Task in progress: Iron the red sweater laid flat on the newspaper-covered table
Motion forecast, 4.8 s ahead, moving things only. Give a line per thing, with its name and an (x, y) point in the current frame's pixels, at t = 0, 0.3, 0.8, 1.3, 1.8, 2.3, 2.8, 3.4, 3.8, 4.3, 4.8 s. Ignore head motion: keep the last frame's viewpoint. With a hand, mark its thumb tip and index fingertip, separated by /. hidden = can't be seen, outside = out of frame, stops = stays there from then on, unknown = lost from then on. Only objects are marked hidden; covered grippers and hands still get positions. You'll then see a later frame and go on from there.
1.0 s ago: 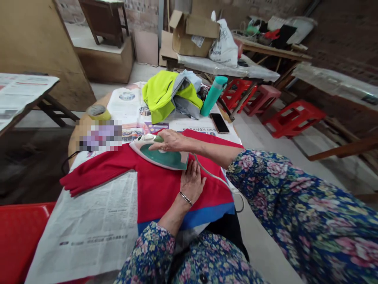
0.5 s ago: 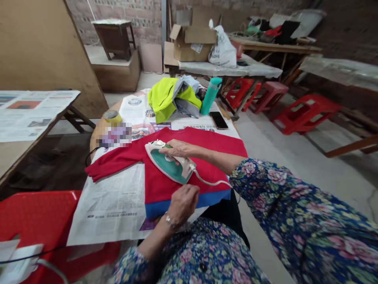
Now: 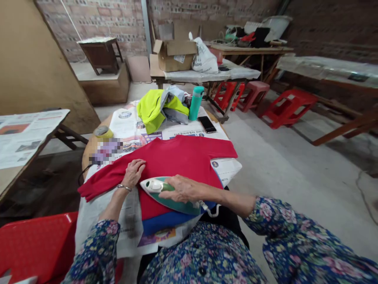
green and white electric iron: (171, 196) (176, 184) (173, 146) (212, 151) (221, 189) (183, 191) (202, 194) (194, 152) (176, 148) (212, 154) (225, 158)
right hand: (157, 197)/(167, 195) (163, 175)/(173, 179) (164, 140)/(171, 143) (204, 139)/(214, 147) (218, 184)/(222, 186) (180, 207)/(184, 198) (196, 189)/(198, 187) (189, 152)/(194, 151) (168, 145)/(174, 145) (206, 143)/(214, 149) (218, 147)/(225, 153)

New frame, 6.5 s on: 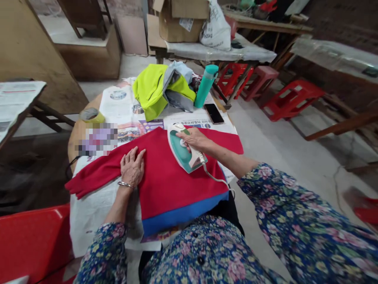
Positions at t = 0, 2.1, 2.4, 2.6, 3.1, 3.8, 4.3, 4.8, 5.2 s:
green and white electric iron: (185, 147) (113, 184) (140, 159) (160, 146) (178, 155) (178, 187) (175, 215) (229, 190) (208, 194)
left hand: (140, 160)/(144, 150) (160, 199)/(168, 187) (159, 198)/(167, 186) (160, 197)/(167, 188) (158, 195)/(165, 187) (129, 196)/(127, 191) (131, 169)/(130, 167) (144, 172)/(139, 162) (140, 170)/(135, 164)
right hand: (172, 133)/(180, 142) (84, 192)/(102, 184) (119, 156)/(129, 156) (146, 136)/(156, 141) (166, 147)/(177, 151) (166, 183)/(179, 183) (165, 228)/(171, 215) (224, 180)/(227, 184) (204, 195)/(203, 187)

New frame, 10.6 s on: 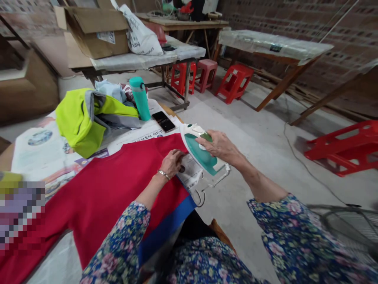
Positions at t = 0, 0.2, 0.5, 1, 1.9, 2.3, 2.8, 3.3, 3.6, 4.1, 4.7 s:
green and white electric iron: (202, 151) (186, 155) (196, 153) (184, 166) (179, 191) (193, 174) (157, 161) (164, 150) (178, 180) (181, 175) (200, 155)
left hand: (180, 158)/(185, 156) (152, 167)/(153, 158) (125, 188)/(117, 178) (127, 223)/(115, 210) (127, 238)/(107, 223) (141, 224)/(135, 210) (187, 202)/(188, 187) (186, 201)/(188, 189) (172, 191)/(163, 183) (168, 191)/(159, 179) (171, 190)/(165, 179)
right hand: (195, 140)/(201, 143) (178, 143)/(184, 148) (190, 138)/(194, 146) (172, 153)/(180, 159) (168, 183)/(174, 183) (181, 164)/(187, 166) (147, 156)/(154, 155) (149, 142)/(159, 146) (168, 172)/(175, 174) (173, 173)/(176, 168) (194, 141)/(201, 150)

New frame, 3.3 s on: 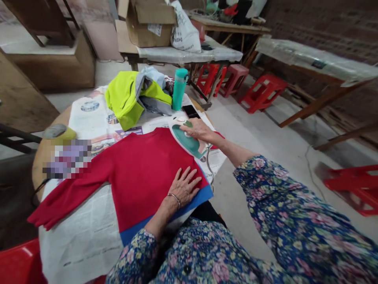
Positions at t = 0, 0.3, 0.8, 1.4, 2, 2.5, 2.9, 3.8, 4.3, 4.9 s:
green and white electric iron: (189, 137) (197, 167) (200, 164) (221, 150) (184, 185) (146, 169) (140, 164) (150, 174) (156, 181) (154, 207)
left hand: (197, 189)/(201, 179) (187, 176)/(180, 168) (183, 176)/(177, 164) (186, 176)/(181, 165) (137, 205)/(141, 192) (123, 211)/(124, 197) (122, 208)/(120, 195) (123, 208)/(121, 194) (117, 204)/(119, 193) (84, 208)/(90, 194)
right hand: (178, 127)/(184, 133) (190, 158)/(195, 161) (193, 160)/(196, 157) (218, 136)/(223, 145) (180, 181)/(182, 177) (135, 163)/(142, 161) (124, 161)/(133, 157) unknown

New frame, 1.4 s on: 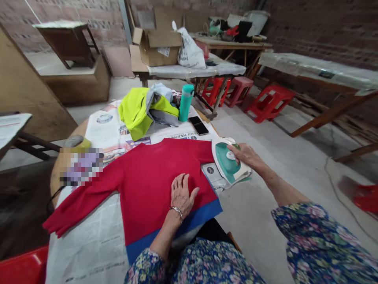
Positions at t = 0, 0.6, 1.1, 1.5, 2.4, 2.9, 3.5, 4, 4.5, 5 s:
green and white electric iron: (230, 160) (191, 196) (154, 178) (148, 173) (157, 183) (163, 191) (161, 219) (204, 214) (233, 194) (227, 185)
left hand: (193, 186)/(188, 175) (143, 215)/(148, 202) (130, 221)/(131, 205) (128, 218)/(127, 203) (129, 217)/(128, 202) (124, 212)/(126, 201) (94, 215)/(99, 201) (142, 195)/(134, 185) (196, 214)/(196, 193) (199, 215)/(199, 193)
right hand: (226, 147)/(231, 156) (187, 191)/(189, 187) (143, 171)/(150, 170) (134, 169)/(142, 165) unknown

